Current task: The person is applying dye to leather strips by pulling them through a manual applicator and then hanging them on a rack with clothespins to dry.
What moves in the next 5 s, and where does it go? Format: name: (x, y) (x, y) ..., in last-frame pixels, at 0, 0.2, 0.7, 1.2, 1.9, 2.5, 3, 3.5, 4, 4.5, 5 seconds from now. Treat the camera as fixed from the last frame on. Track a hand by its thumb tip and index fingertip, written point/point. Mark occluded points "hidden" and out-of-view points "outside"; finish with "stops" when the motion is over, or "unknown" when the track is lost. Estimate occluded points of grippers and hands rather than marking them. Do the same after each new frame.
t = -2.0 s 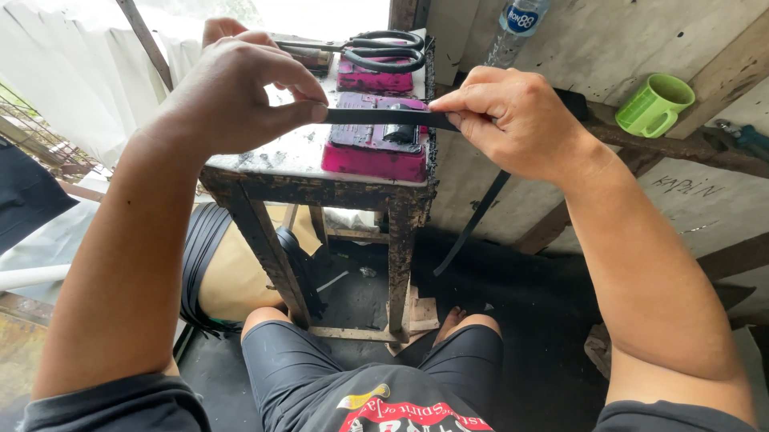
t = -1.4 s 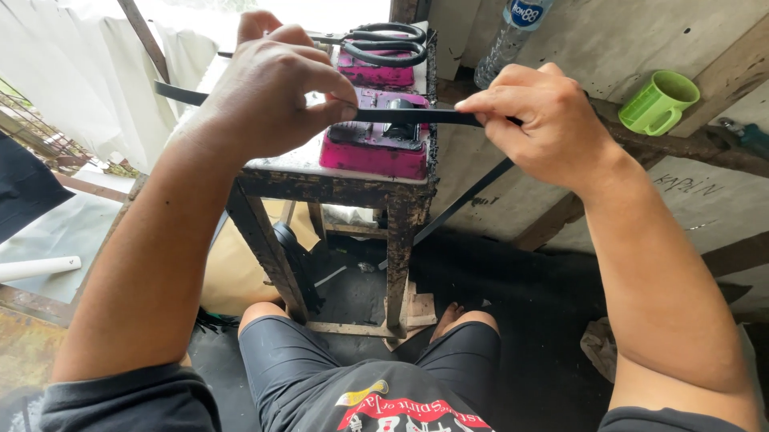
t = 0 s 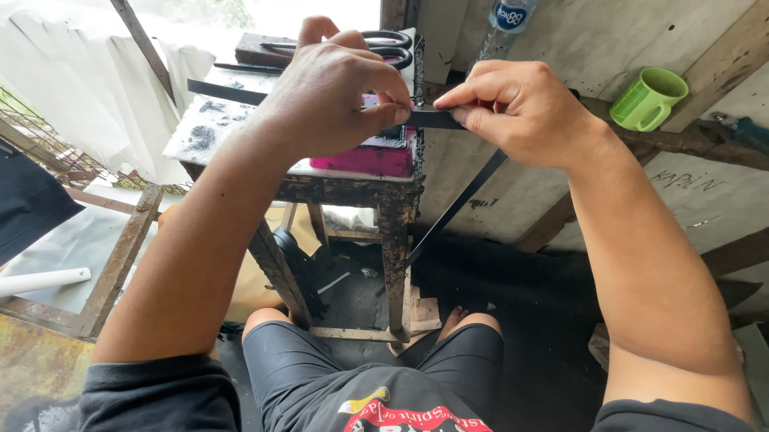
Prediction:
black leather strip: (437, 120) (419, 115) (385, 114) (450, 119) (488, 130) (431, 118) (389, 112) (411, 115) (472, 122) (515, 135) (453, 122)
left hand: (408, 114)/(401, 113) (365, 114)/(353, 117) (310, 106)/(305, 109) (379, 111)/(372, 113) (409, 107)/(402, 112) (401, 113)/(395, 113) (290, 114)/(288, 110) (325, 107)/(320, 113) (385, 113)/(383, 113) (398, 109)/(398, 105) (404, 115)/(405, 111)
right hand: (458, 111)/(436, 106) (451, 109)/(432, 102) (434, 108)/(411, 107) (499, 117)/(481, 115) (506, 113)/(477, 119) (451, 113)/(429, 105) (428, 109)/(411, 102) (462, 112)/(438, 109) (517, 120)/(501, 115) (525, 117)/(498, 118) (478, 118)/(458, 111)

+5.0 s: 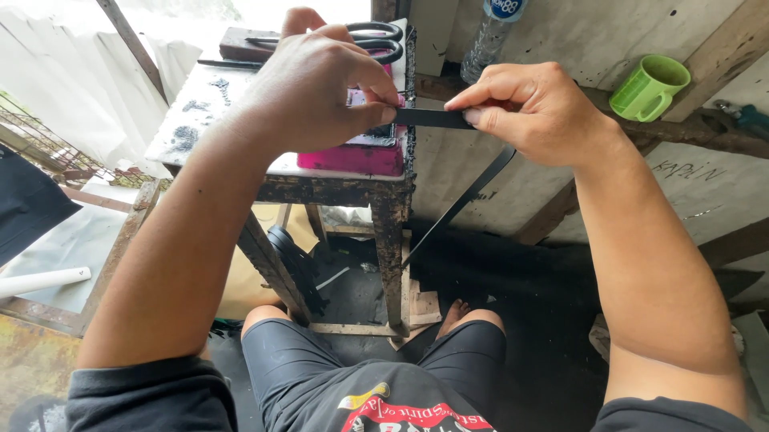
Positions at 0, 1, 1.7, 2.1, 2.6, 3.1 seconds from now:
black leather strip: (445, 119) (449, 115) (493, 111) (469, 116) (516, 120) (548, 129)
left hand: (394, 112)/(395, 108) (353, 104)/(351, 108) (353, 94)/(353, 94) (341, 101)/(338, 105) (389, 104)/(390, 102) (408, 102)/(412, 110)
right hand: (471, 113)/(450, 107) (490, 110)/(473, 104) (534, 106)/(520, 99) (511, 113)/(495, 108) (561, 113)/(547, 112) (586, 127)/(570, 116)

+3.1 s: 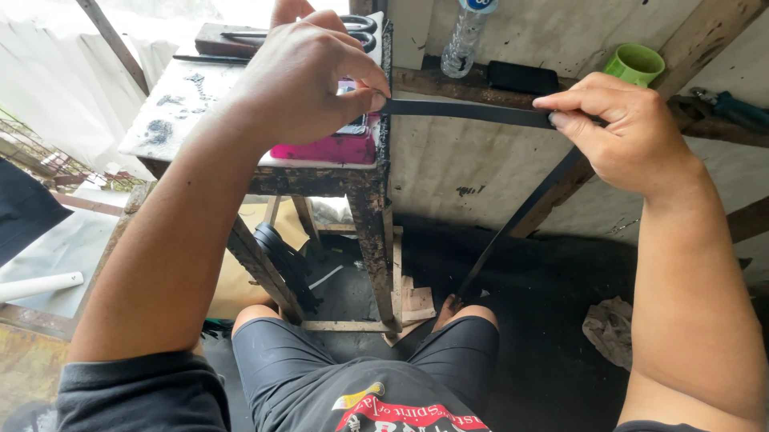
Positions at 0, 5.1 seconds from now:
black leather strip: (517, 116) outside

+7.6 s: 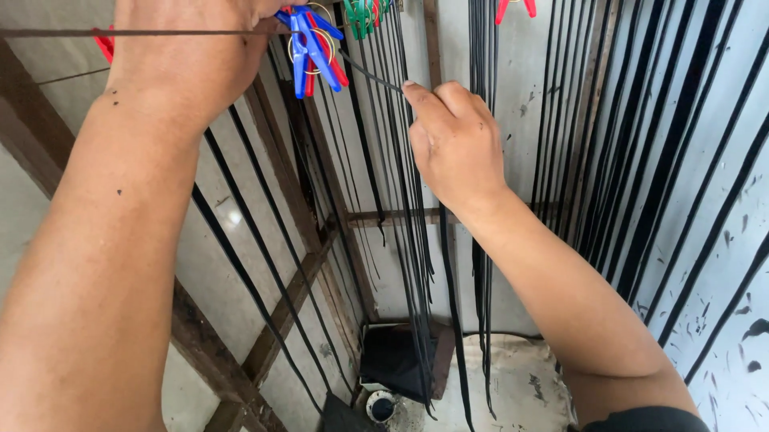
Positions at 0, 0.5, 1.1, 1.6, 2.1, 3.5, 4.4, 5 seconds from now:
black leather strip: (447, 258) (432, 257) (406, 257) (396, 239) (383, 231) hidden hidden hidden
right hand: (436, 113)/(410, 87) (417, 108)/(393, 81) (388, 126)/(365, 95) (374, 123)/(358, 88) (359, 123)/(350, 89) (359, 423)/outside outside outside

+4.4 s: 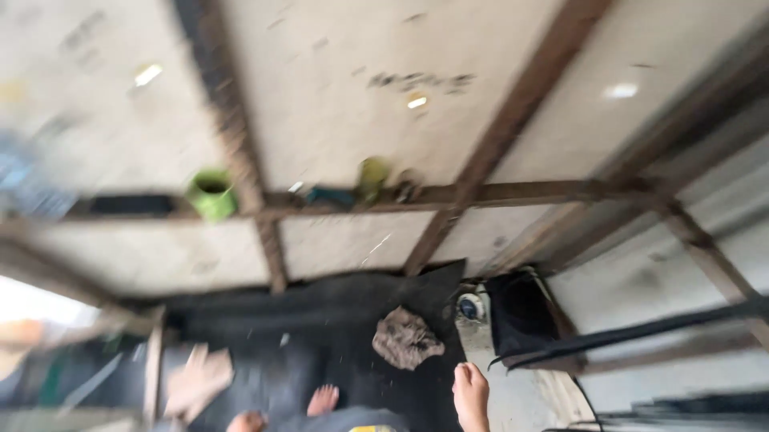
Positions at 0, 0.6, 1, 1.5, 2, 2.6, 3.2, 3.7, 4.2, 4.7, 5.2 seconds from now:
left hand: (273, 421)/(261, 426) outside outside outside outside outside outside outside outside outside outside
right hand: (459, 366)/(457, 377) (386, 361)/(388, 371) (277, 363)/(277, 364) (226, 355)/(239, 361) (214, 368)/(221, 369) (199, 356)/(201, 358) (145, 405)/(156, 407) (182, 395)/(197, 384) (177, 412)/(194, 396) (166, 431)/(191, 409) (160, 425)/(183, 404)

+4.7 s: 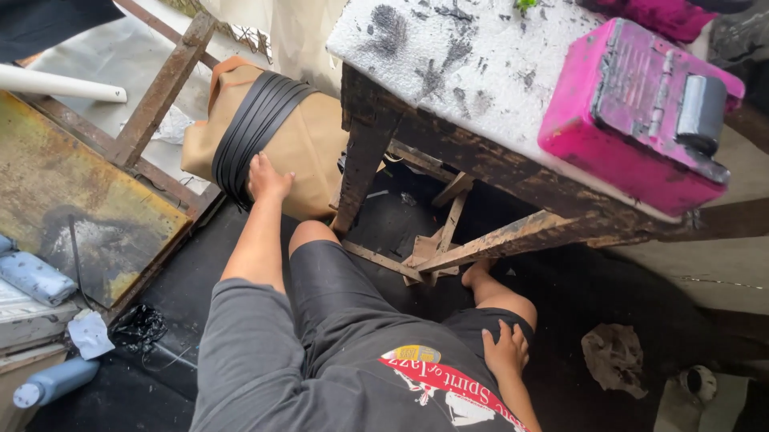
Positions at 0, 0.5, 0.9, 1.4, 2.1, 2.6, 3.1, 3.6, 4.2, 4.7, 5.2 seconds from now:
black leather strip: hidden (275, 127) (294, 136) (356, 260) (401, 292) (401, 287) (377, 264) (348, 259) (353, 263) (360, 289) (516, 366)
left hand: (292, 171)/(260, 153) (286, 167)/(258, 157) (288, 175)/(284, 173) (355, 254)/(345, 233) (355, 239)/(363, 228) (310, 226)/(319, 210) (251, 209)/(257, 191) (222, 215)/(224, 193) (209, 228)/(214, 197) (148, 254)/(149, 260) (442, 333)/(453, 284)
right hand: (487, 329)/(502, 320) (481, 318)/(496, 309) (476, 314)/(488, 304) (391, 299)/(382, 273) (436, 342)/(435, 346) (471, 349)/(469, 333) (525, 348)/(523, 330) (552, 331)/(552, 315) (559, 325)/(563, 312) (576, 324)/(570, 304) (546, 357)/(537, 341)

